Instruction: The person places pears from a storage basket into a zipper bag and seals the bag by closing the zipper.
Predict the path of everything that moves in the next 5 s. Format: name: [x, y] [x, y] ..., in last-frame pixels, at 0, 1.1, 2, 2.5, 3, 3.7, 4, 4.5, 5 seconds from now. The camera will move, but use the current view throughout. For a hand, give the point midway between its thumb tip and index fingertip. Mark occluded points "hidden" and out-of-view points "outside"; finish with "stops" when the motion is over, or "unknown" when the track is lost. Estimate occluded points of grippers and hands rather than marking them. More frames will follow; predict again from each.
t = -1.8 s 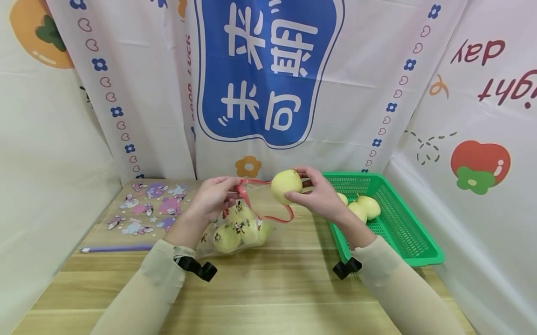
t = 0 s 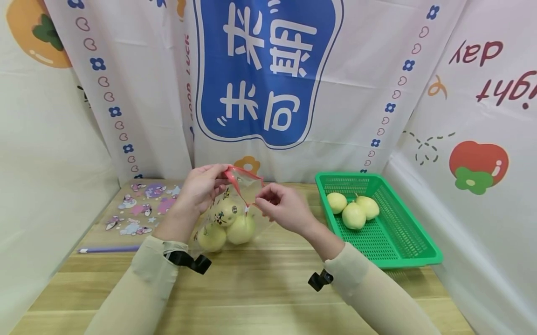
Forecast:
clear Mickey bag with red zipper: [230, 214] [232, 215] [258, 208] [260, 211] [259, 211] [259, 210] [263, 209] [269, 211] [268, 215]
pale yellow pear: [224, 212] [225, 213] [243, 218] [249, 224] [247, 228] [248, 230] [257, 236] [268, 239] [267, 241]
left hand: [224, 166] [224, 166] [234, 165] [245, 177] [226, 165] [233, 165] [227, 168] [217, 178] [211, 182]
right hand: [249, 201] [242, 208] [276, 176] [282, 180] [282, 180] [285, 187] [293, 183] [310, 186] [313, 190]

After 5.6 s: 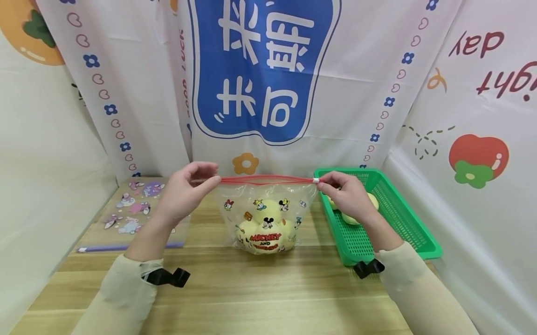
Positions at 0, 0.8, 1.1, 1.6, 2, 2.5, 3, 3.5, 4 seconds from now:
left hand: [214, 173] [302, 178] [306, 181] [305, 182] [294, 183] [271, 183] [245, 182] [223, 182] [211, 181]

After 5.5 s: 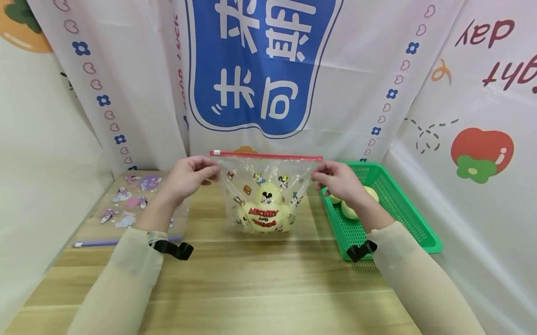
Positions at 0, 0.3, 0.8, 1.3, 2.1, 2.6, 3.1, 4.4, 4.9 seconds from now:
clear Mickey bag with red zipper: [265, 193] [265, 173] [265, 161] [270, 162] stops
clear cartoon bag with purple zipper: [130, 204] [130, 204] [130, 204] [130, 204] [130, 204] [130, 204] [146, 211] [240, 244] [243, 242]
pale yellow pear: [263, 216] [263, 201] [263, 187] [265, 176] [265, 176] [265, 176] [265, 176] hidden hidden
left hand: [212, 169] [216, 157] [218, 145] [221, 146] [208, 161] [165, 221] [161, 239] [254, 198] [255, 192]
right hand: [304, 176] [301, 165] [294, 151] [292, 154] [275, 160] [267, 197] [270, 205] [252, 202] [252, 196]

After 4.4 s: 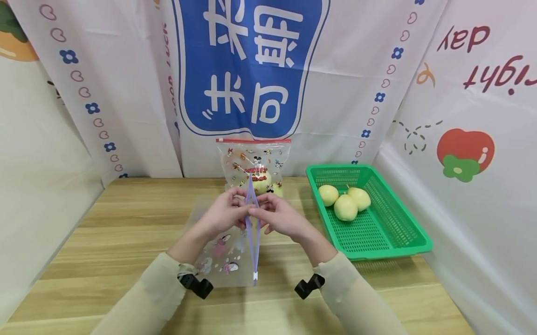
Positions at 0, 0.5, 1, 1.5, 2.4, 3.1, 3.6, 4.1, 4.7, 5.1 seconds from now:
clear cartoon bag with purple zipper: [229, 248] [232, 246] [230, 215] [232, 217] [235, 229] [236, 231] [231, 232] [227, 234] stops
left hand: [246, 202] [246, 196] [214, 190] [212, 189] [230, 189] [234, 192] [231, 193] stops
right hand: [244, 207] [244, 200] [266, 194] [272, 194] [270, 192] [282, 184] [314, 172] [332, 187] [335, 201] [337, 201]

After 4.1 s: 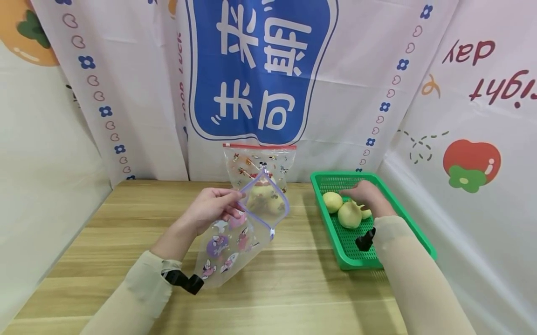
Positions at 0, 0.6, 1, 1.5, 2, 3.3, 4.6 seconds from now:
pale yellow pear: [350, 215] [350, 217] [352, 215] [353, 205] [350, 188] [302, 176] [261, 207]
right hand: [337, 194] [340, 207] [342, 207] [345, 200] [342, 183] [293, 171] [250, 206]

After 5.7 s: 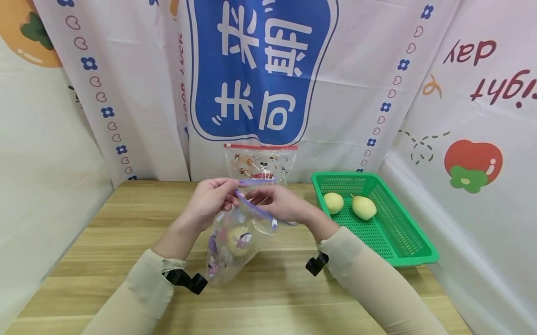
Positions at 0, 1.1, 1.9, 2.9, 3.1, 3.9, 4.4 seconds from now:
pale yellow pear: [240, 239] [234, 248] stops
pale yellow pear: [363, 207] [363, 207] [363, 207] [362, 208] [361, 208] [360, 206] [357, 191]
right hand: [242, 204] [282, 187] [319, 181] [348, 198] [349, 200] [350, 202] [348, 187]

